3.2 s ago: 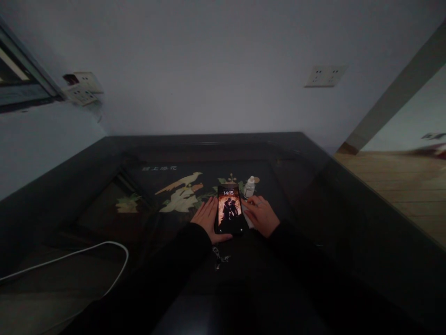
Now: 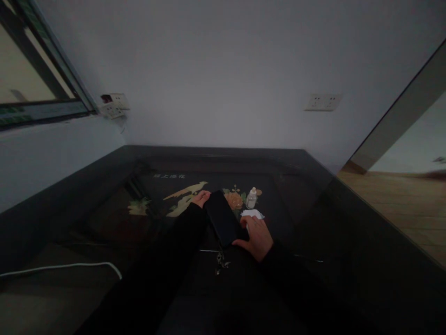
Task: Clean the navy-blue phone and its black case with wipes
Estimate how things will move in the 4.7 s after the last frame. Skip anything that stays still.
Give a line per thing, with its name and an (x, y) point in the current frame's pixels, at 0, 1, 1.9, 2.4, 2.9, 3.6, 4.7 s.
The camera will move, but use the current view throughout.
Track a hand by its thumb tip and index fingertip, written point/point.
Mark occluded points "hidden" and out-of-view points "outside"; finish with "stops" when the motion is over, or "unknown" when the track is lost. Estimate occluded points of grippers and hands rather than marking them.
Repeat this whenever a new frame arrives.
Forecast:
navy-blue smartphone: (223, 219) (239, 220) stops
black phone case: (223, 221) (239, 222) (238, 225) (240, 224) (243, 224) (241, 226) (240, 227)
left hand: (212, 192)/(212, 191) (214, 223)/(218, 210) unknown
right hand: (234, 240)/(240, 224) (257, 211)/(255, 207) (257, 216)/(253, 211) (260, 216)/(254, 212) (262, 214)/(256, 210) (258, 216)/(256, 216) (257, 216)/(255, 216)

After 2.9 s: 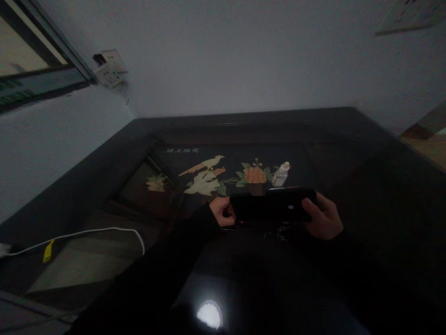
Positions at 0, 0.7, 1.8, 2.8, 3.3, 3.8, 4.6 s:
black phone case: (272, 208) (269, 211) (268, 211) (269, 213) (270, 214) (275, 217) (267, 218)
left hand: (234, 220)/(238, 218) (231, 213)/(241, 201) (229, 212)/(240, 203) (226, 210)/(239, 203) (226, 214)/(241, 206) (230, 218)/(243, 209) (242, 229)/(241, 181)
right hand: (300, 199)/(289, 192) (294, 200)/(289, 199) (294, 201)/(287, 199) (293, 203)/(290, 204) (296, 204)/(289, 202) (299, 201)/(299, 204) (298, 190)/(293, 192)

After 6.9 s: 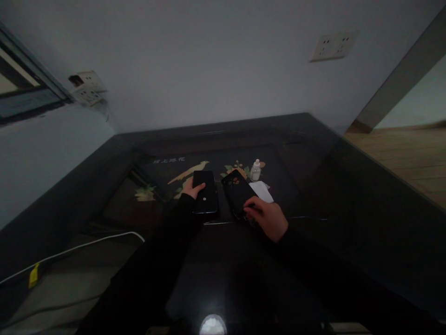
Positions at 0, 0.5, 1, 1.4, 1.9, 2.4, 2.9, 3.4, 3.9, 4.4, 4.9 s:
navy-blue smartphone: (205, 193) (211, 194) (213, 194) (216, 194) (213, 187) stops
black phone case: (238, 194) (237, 193) (239, 192) (240, 192) (247, 197) stops
white dropper cap: (257, 163) (257, 163) (257, 163) (257, 163) (257, 163) (256, 163) (255, 161) (256, 160) (255, 161) (298, 138) (264, 180)
left hand: (206, 183)/(202, 175) (211, 184)/(204, 176) (214, 184)/(201, 173) (216, 185)/(205, 175) (243, 171)/(239, 162) (260, 171)/(254, 168) (258, 171)/(253, 168) (258, 171)/(253, 167) stops
right hand: (246, 207)/(244, 207) (241, 210)/(243, 211) (240, 211)/(241, 210) (242, 210)/(239, 210) (262, 162)/(262, 158) (256, 164)/(254, 162) (253, 164)/(254, 160) (253, 162)/(254, 159) (254, 161)/(254, 161) (292, 141)/(290, 138) (263, 179)/(262, 181)

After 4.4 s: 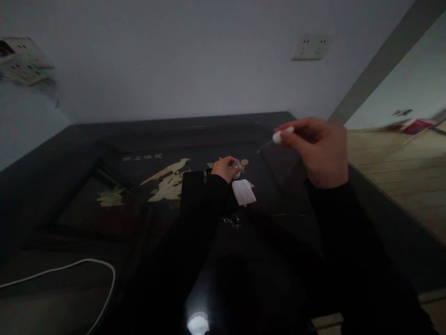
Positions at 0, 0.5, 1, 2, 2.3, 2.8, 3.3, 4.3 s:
black phone case: (229, 201) (229, 201) (229, 201) (229, 201) (229, 201) (229, 201) (229, 201) (219, 216)
white wipe: (244, 193) (244, 193) (244, 193) (244, 193) (244, 193) (248, 194) (253, 184) (244, 196)
white dropper cap: (280, 136) (246, 180) (242, 145) (238, 158) stops
left hand: (241, 170)/(237, 164) (240, 170)/(238, 163) (240, 170)/(237, 163) (240, 170)/(233, 155) (241, 170)/(230, 150) (226, 179)/(227, 166) (214, 190)/(207, 188) (209, 211)/(208, 197)
right hand: (274, 139)/(272, 136) (245, 180)/(244, 181) (246, 141)/(244, 140) (229, 155)/(240, 158) (244, 170)/(249, 169) (246, 188)/(246, 183) (253, 184)/(252, 182) (249, 199)/(245, 196)

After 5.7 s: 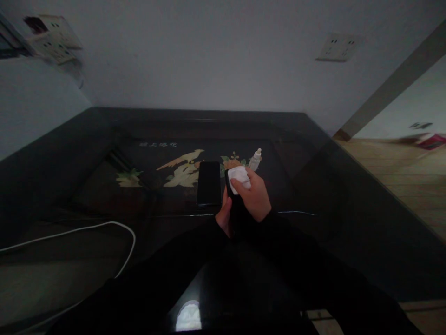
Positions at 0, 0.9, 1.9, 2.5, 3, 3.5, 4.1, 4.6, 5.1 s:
white wipe: (238, 179) (241, 223) (237, 240) (253, 216) (234, 176) (251, 213) (237, 189) (245, 210) (237, 174)
left hand: (230, 195)/(230, 183) (225, 191)/(237, 186) (225, 193)/(251, 202) (226, 199)/(235, 191) (232, 207)/(234, 189) (230, 207)/(233, 186) unknown
right hand: (233, 183)/(234, 181) (236, 226)/(236, 228) (238, 233)/(232, 239) (250, 215)/(248, 219) (231, 179)/(231, 180) (251, 217)/(246, 216) (236, 194)/(234, 192) (247, 213)/(240, 208) (236, 175)/(233, 171)

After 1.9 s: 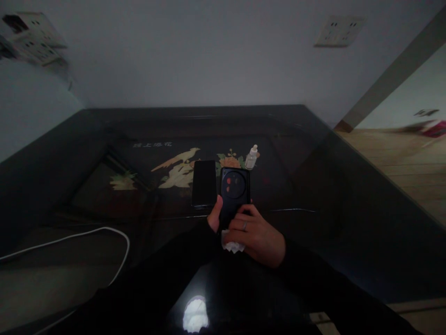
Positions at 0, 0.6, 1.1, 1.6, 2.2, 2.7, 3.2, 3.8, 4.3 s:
black phone case: (234, 200) (225, 202) (226, 207) (224, 205) (223, 203) (222, 202) (230, 206) (232, 211) (232, 210)
white wipe: (233, 243) (249, 216) (229, 175) (248, 213) (232, 189) (241, 210) (232, 173) (237, 176) (237, 174)
left hand: (221, 193)/(248, 201) (220, 200)/(231, 191) (226, 208)/(230, 188) (224, 209)/(228, 186) unknown
right hand: (234, 235)/(228, 242) (247, 215)/(245, 220) (226, 178)/(226, 179) (248, 217)/(243, 216) (232, 194)/(229, 192) (243, 214)/(237, 208) (231, 173)/(228, 169) (235, 175)/(232, 175) (237, 174)/(233, 174)

